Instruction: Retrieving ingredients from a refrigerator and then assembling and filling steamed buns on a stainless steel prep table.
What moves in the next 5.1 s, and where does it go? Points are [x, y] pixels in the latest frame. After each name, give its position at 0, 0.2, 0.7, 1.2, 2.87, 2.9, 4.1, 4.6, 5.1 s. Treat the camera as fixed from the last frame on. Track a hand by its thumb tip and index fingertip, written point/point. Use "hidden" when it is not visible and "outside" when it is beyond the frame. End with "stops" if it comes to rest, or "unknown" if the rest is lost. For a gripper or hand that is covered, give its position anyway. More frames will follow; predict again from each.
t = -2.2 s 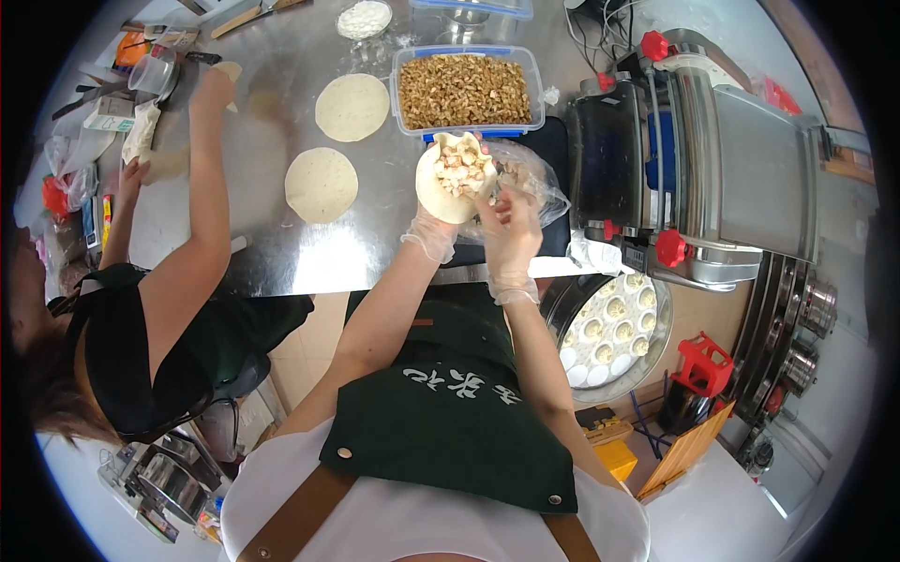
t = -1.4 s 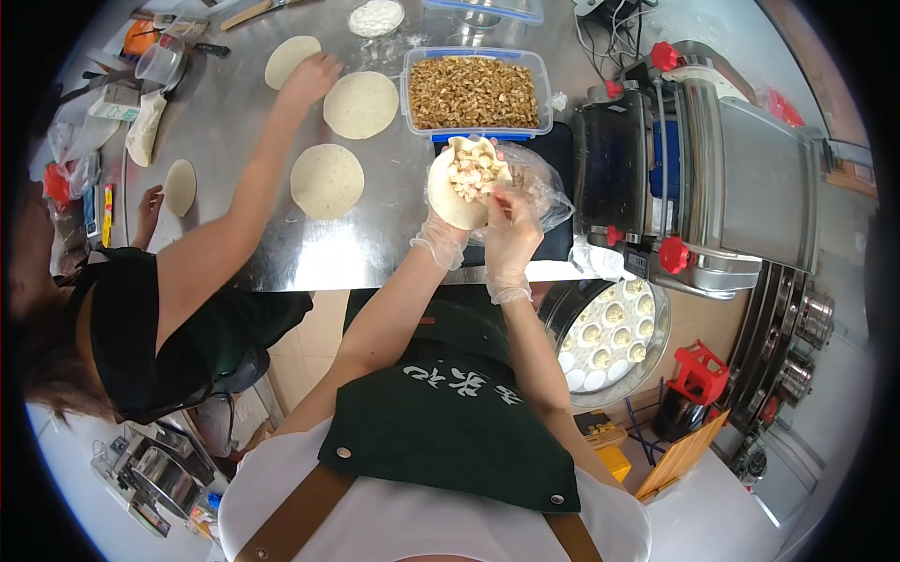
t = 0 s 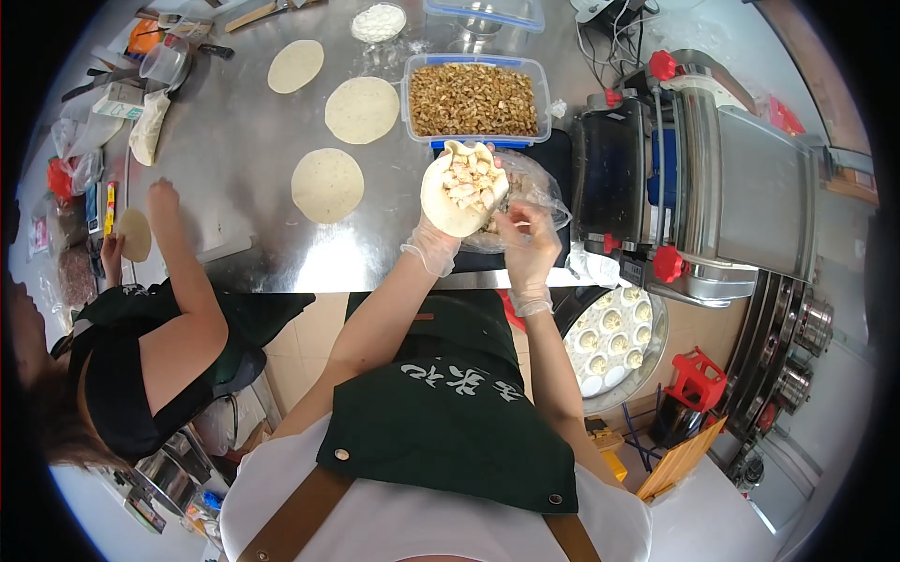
filled dough wrapper (bun): [463, 188] [466, 189] [462, 190] [461, 197] [464, 224] [464, 224] [467, 249] stops
left hand: [451, 154]/[471, 145] [454, 156]/[479, 147] [453, 156]/[481, 150] [448, 163]/[465, 151] [439, 167]/[502, 161] [440, 167]/[499, 161] [468, 195]/[520, 192] [460, 201]/[495, 211] [457, 191]/[495, 214]
right hand: [502, 214]/[515, 205] [493, 209]/[505, 197] [475, 207]/[480, 192] [505, 193]/[490, 175] [514, 249]/[518, 226] [514, 250]/[519, 228] [523, 264]/[524, 234] [519, 261]/[530, 240] [506, 270]/[508, 249]

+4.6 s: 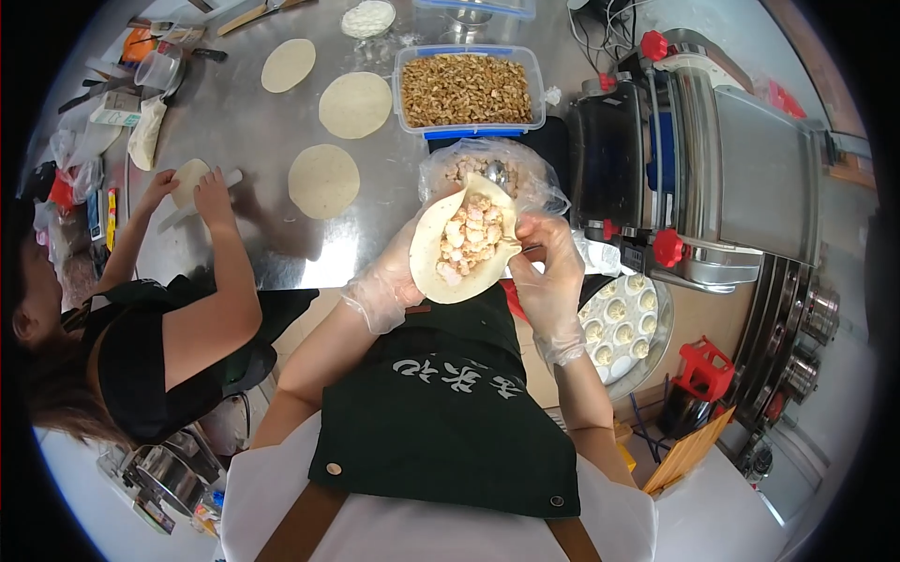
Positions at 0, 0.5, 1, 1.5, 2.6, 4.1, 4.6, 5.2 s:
filled dough wrapper (bun): [463, 240] [458, 241] [462, 248] [466, 241] [477, 240] [462, 214] [461, 218] [455, 227]
left hand: [450, 189]/[487, 198] [448, 180]/[487, 202] [482, 216]/[491, 220] [485, 216]/[491, 217] [508, 234]/[502, 225] [453, 225]/[454, 209] [471, 233]/[465, 196] [482, 224]/[475, 195]
right hand: [514, 249]/[524, 226] [501, 258]/[501, 237] [490, 262]/[497, 226] [489, 261]/[502, 222] [499, 259]/[504, 233] [490, 244]/[490, 224] [487, 250]/[489, 232] [484, 264]/[494, 247]

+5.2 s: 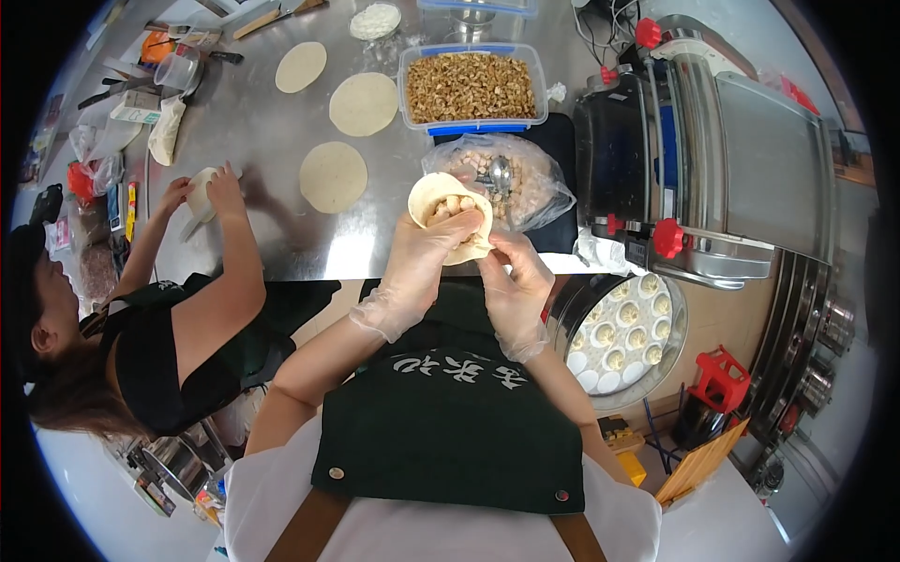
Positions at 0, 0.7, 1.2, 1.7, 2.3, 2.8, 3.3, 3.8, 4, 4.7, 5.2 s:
filled dough wrapper (bun): [450, 216] [458, 220] [463, 223] [471, 222] [460, 224] [452, 225] [449, 218] [446, 219] [449, 218] [466, 227] [471, 218]
left hand: [475, 212]/[470, 185] [483, 224]/[485, 204] [486, 221]/[499, 205] [483, 227]/[494, 191] [451, 208]/[452, 184] [442, 204]/[462, 190] [453, 208]/[470, 187] [454, 210]/[470, 186] [463, 215]/[471, 186] [475, 221]/[487, 192] [469, 218]/[481, 183]

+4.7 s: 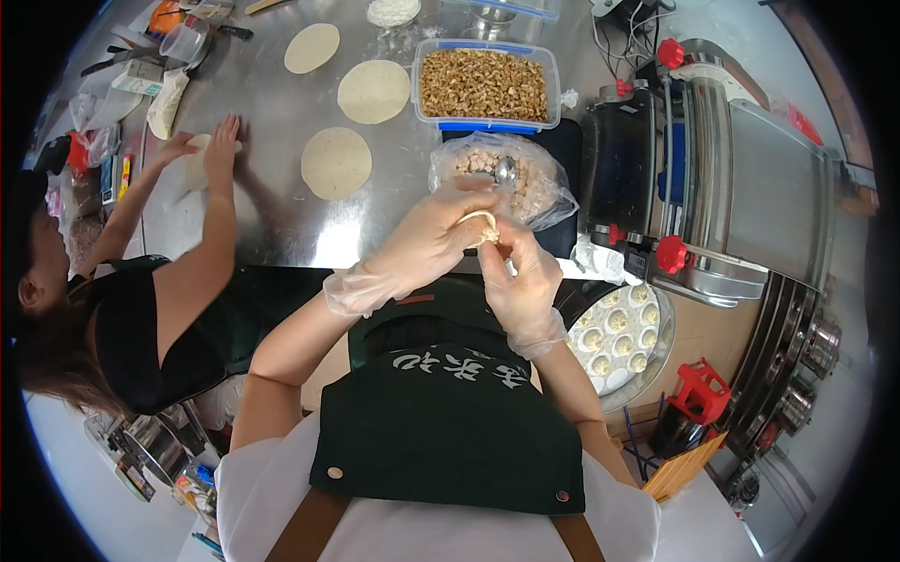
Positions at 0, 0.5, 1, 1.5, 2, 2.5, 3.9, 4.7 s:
filled dough wrapper (bun): [477, 226] [483, 218] [475, 218] [467, 215] [471, 222] [480, 221] [505, 227] [565, 262]
left hand: [488, 221]/[501, 192] [483, 218]/[497, 184] [473, 215]/[494, 196] [474, 206]/[488, 180] [480, 215]/[493, 186] [488, 221]/[500, 186] [475, 174]/[522, 191] [544, 189]/[601, 221]
right hand: [489, 241]/[494, 229] [490, 241]/[500, 227] [487, 236]/[500, 221] [488, 235]/[497, 223] [485, 238]/[495, 223] [492, 239]/[502, 230] [528, 255]/[536, 236] [583, 272]/[578, 257]

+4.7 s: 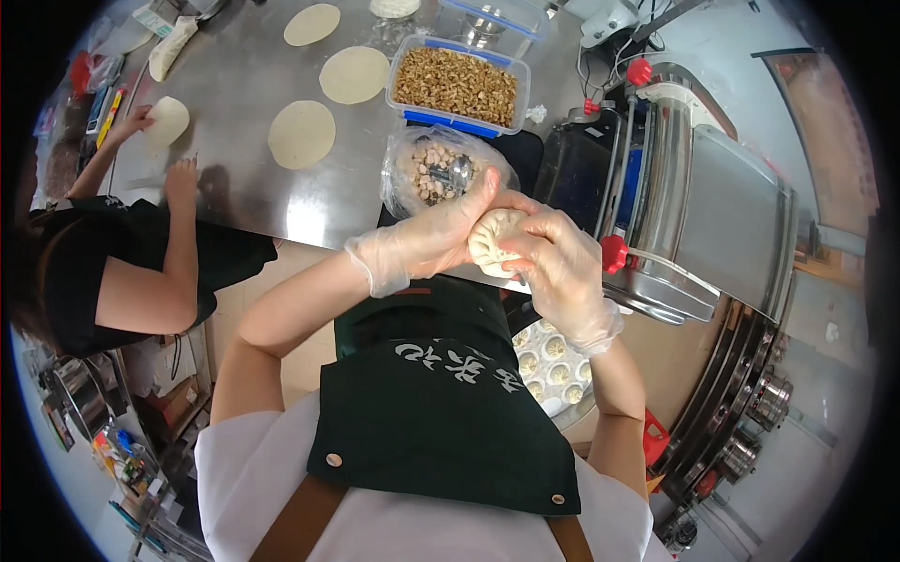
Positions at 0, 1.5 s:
filled dough wrapper (bun): [496, 242] [318, 264]
left hand: [484, 162]/[541, 212] [271, 233]/[357, 222]
right hand: [514, 256]/[509, 232] [327, 283]/[337, 259]

